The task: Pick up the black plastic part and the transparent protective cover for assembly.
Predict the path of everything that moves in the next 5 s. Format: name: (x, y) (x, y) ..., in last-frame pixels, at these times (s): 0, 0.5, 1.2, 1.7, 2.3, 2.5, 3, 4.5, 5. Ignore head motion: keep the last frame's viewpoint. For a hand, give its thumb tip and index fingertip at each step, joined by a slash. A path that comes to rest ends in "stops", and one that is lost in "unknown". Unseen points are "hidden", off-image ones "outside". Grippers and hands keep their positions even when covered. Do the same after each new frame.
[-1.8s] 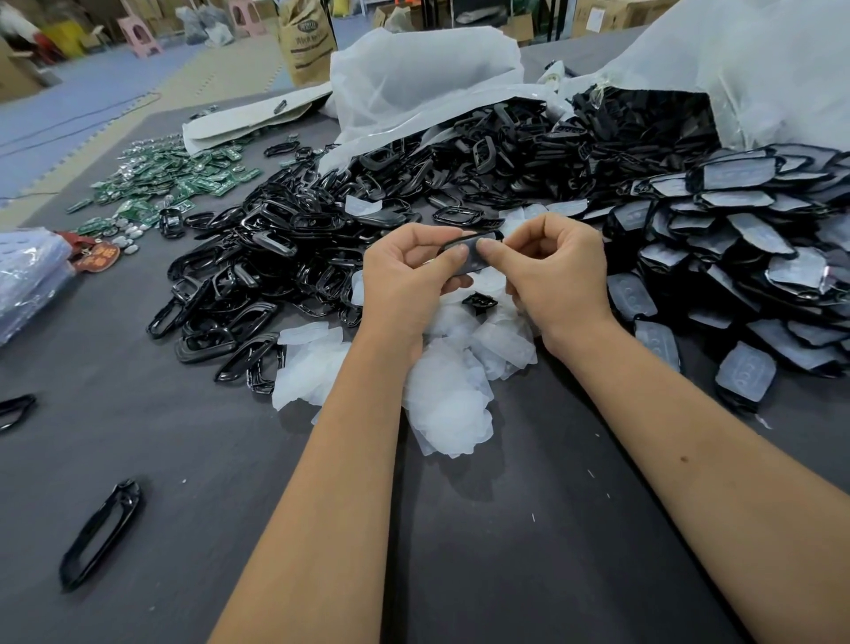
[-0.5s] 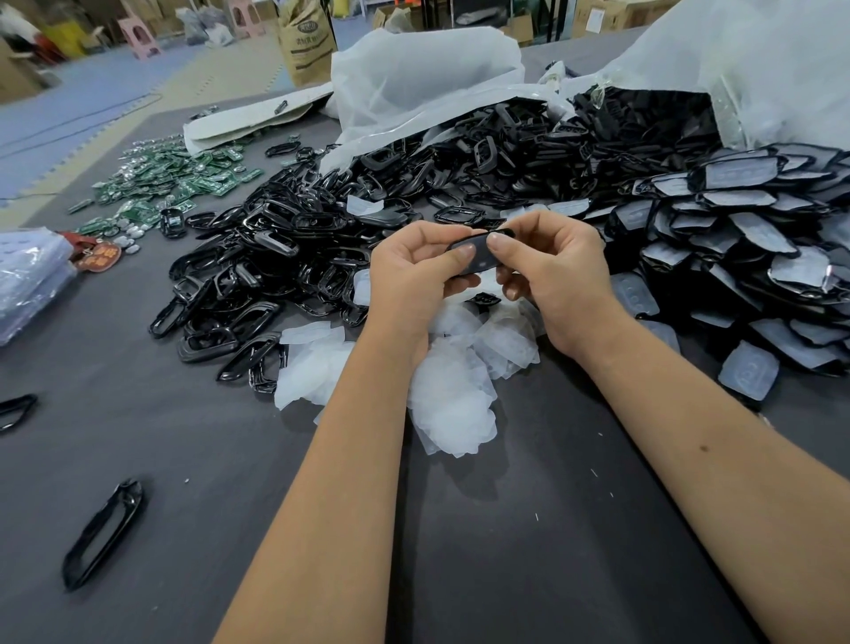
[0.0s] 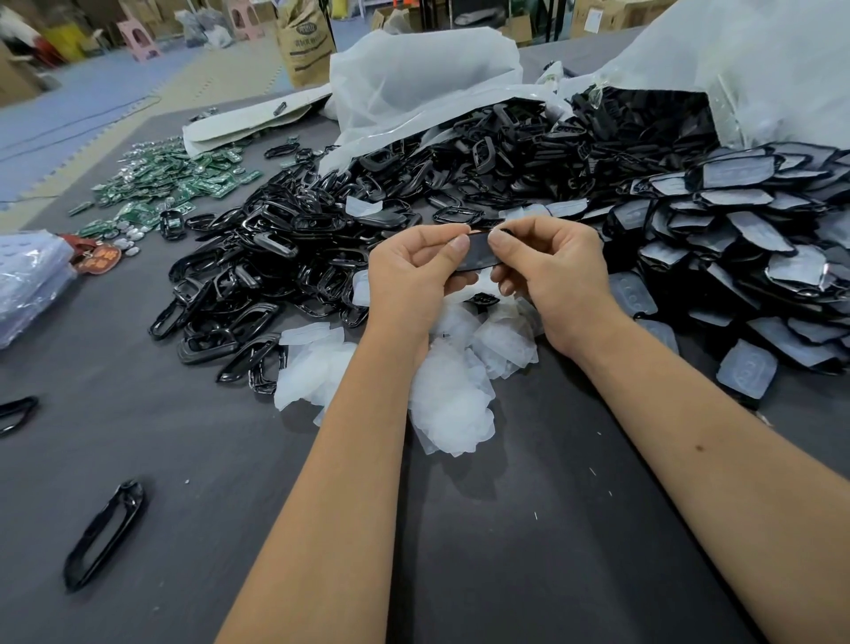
black plastic key fob shell: (475, 250) (474, 251) (477, 252) (476, 255) (467, 254) (473, 257) (450, 244) (468, 245) (474, 250)
translucent protective cover: (478, 252) (474, 252) (477, 253) (477, 257) (469, 255) (474, 258) (447, 243) (468, 243) (475, 251)
left hand: (462, 246)/(466, 236) (473, 255)/(467, 239) (463, 245)/(463, 239) (464, 259)/(465, 242) (456, 257)/(459, 242) (461, 258)/(462, 242) (418, 227)/(444, 241) (459, 249)/(454, 246) (461, 250)/(441, 239)
right hand: (494, 237)/(490, 243) (490, 242)/(491, 242) (490, 243)/(487, 247) (493, 250)/(487, 250) (491, 246)/(479, 226) (494, 254)/(488, 242) (463, 254)/(462, 240) (506, 251)/(478, 237) (490, 239)/(490, 242)

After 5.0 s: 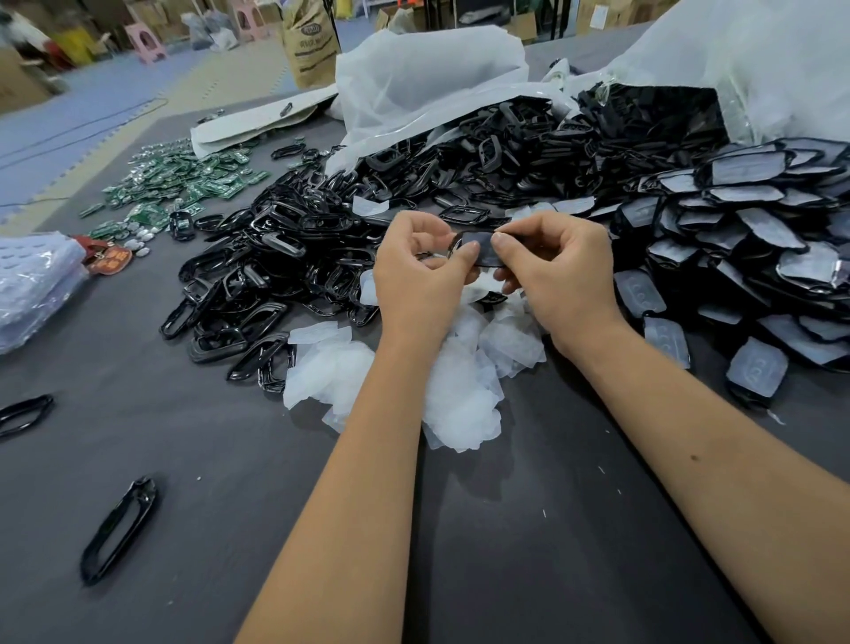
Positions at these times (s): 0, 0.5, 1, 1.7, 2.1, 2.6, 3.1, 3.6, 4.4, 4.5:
left hand: (468, 249)/(449, 238) (471, 239)/(457, 238) (467, 239)/(458, 242) (465, 243)/(456, 246) (463, 254)/(455, 255) (471, 255)/(459, 232) (472, 246)/(467, 240) stops

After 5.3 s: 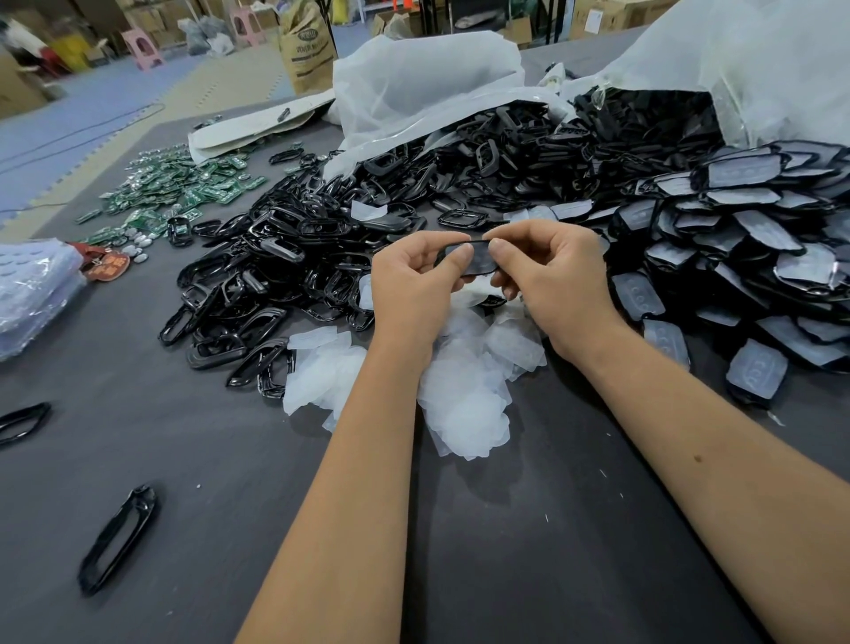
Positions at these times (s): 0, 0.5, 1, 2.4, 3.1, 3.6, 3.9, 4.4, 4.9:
left hand: (463, 255)/(465, 244) (453, 247)/(455, 238) (473, 258)/(467, 243) (470, 247)/(450, 246) (458, 255)/(446, 259) (446, 264)/(449, 249) (432, 224)/(455, 245) (447, 236)/(454, 238) (447, 217)/(466, 267)
right hand: (494, 246)/(486, 240) (498, 250)/(490, 237) (490, 250)/(487, 242) (489, 257)/(495, 251) (484, 264)/(493, 257) (453, 274)/(467, 240) (468, 248)/(469, 245) (481, 247)/(477, 252) (479, 260)/(480, 256)

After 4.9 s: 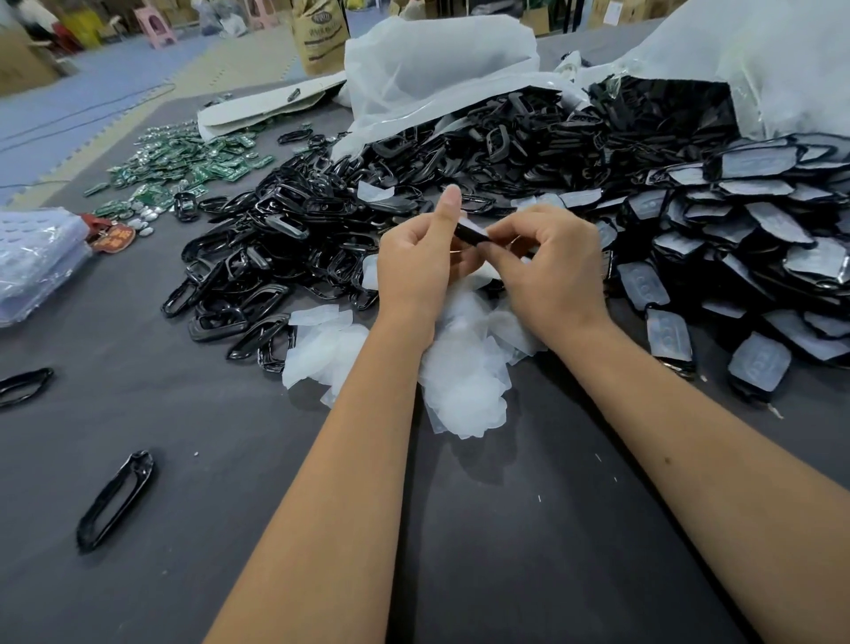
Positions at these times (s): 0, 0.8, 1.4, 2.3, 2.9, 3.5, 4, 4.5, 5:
black plastic key fob shell: (470, 234) (468, 234) (482, 240) (437, 231) (469, 236) (469, 242) (467, 244) (476, 243) (475, 245)
translucent protective cover: hidden (528, 200) (514, 212) (494, 230) (479, 233) (477, 239) (473, 244) (480, 243) (479, 245)
left hand: (454, 197)/(471, 250) (460, 245)/(459, 233) (475, 251)/(473, 239) (431, 240)/(425, 229) (475, 242)/(468, 230) (442, 237)/(474, 230) (441, 233)/(475, 228) (458, 248)/(476, 228) (461, 250)/(467, 227)
right hand: (484, 243)/(485, 239) (542, 200)/(535, 210) (491, 238)/(493, 239) (494, 225)/(498, 226) (494, 232)/(501, 228) (494, 233)/(500, 231) (487, 233)/(494, 235) (499, 229)/(499, 232) (501, 233)/(501, 237)

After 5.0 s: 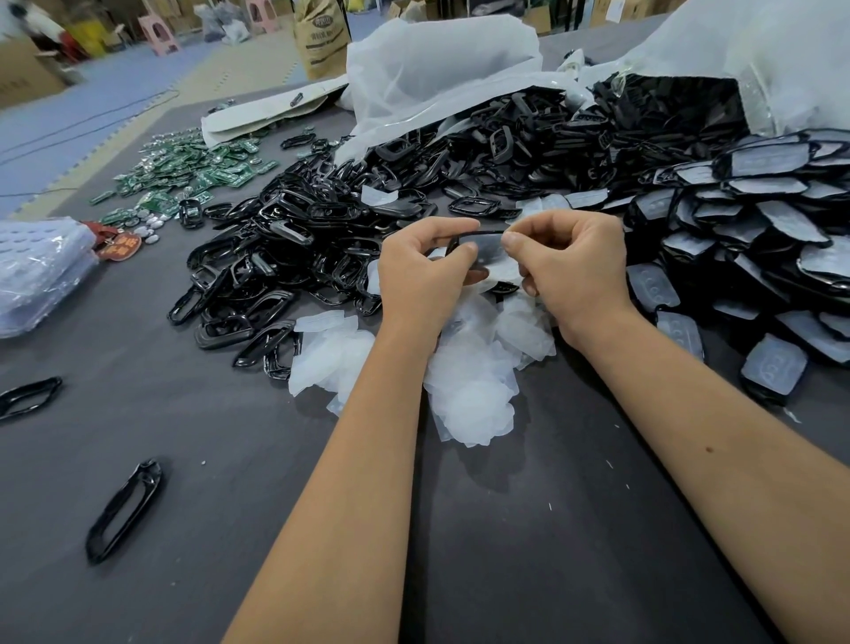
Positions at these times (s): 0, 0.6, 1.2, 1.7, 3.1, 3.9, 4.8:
right hand: (506, 236)/(507, 240) (502, 228)/(503, 240) (500, 232)/(507, 238) (530, 213)/(513, 228) (499, 243)/(503, 236) (509, 236)/(496, 233) (519, 228)/(495, 229)

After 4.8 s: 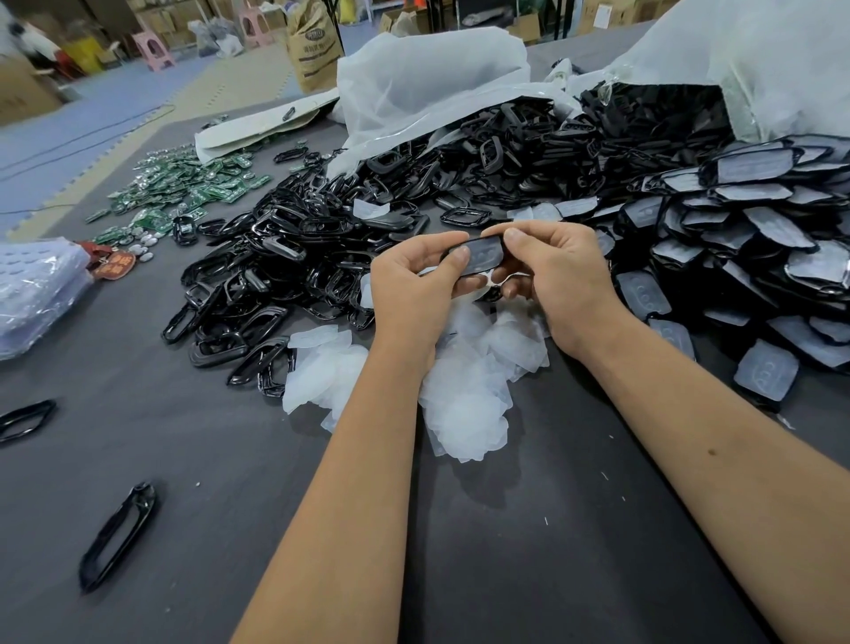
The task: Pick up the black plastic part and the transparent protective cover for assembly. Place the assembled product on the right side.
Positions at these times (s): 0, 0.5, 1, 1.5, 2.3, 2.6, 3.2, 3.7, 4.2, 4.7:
black plastic key fob shell: (475, 255) (471, 259) (445, 241) (465, 238) (475, 249) (488, 231) (744, 189) hidden hidden hidden
glossy black oval frame: (465, 216) (465, 216) (465, 216) (465, 216) (465, 216) (465, 216) (465, 216) (453, 216) (440, 216) (424, 216)
left hand: (463, 256)/(467, 241) (459, 264)/(462, 246) (408, 218)/(440, 245) (450, 239)/(459, 239) (458, 246)/(471, 249) (466, 235)/(479, 232) (744, 198)/(723, 184) (516, 230)/(524, 216) (460, 241)/(445, 234) (401, 198)/(417, 202)
right hand: (509, 238)/(485, 240) (496, 250)/(493, 236) (471, 256)/(467, 252) (490, 254)/(481, 223) (494, 259)/(487, 225) (510, 246)/(512, 208) (811, 169)/(747, 173) (593, 187)/(551, 196) (502, 217)/(498, 212) (488, 249)/(480, 233)

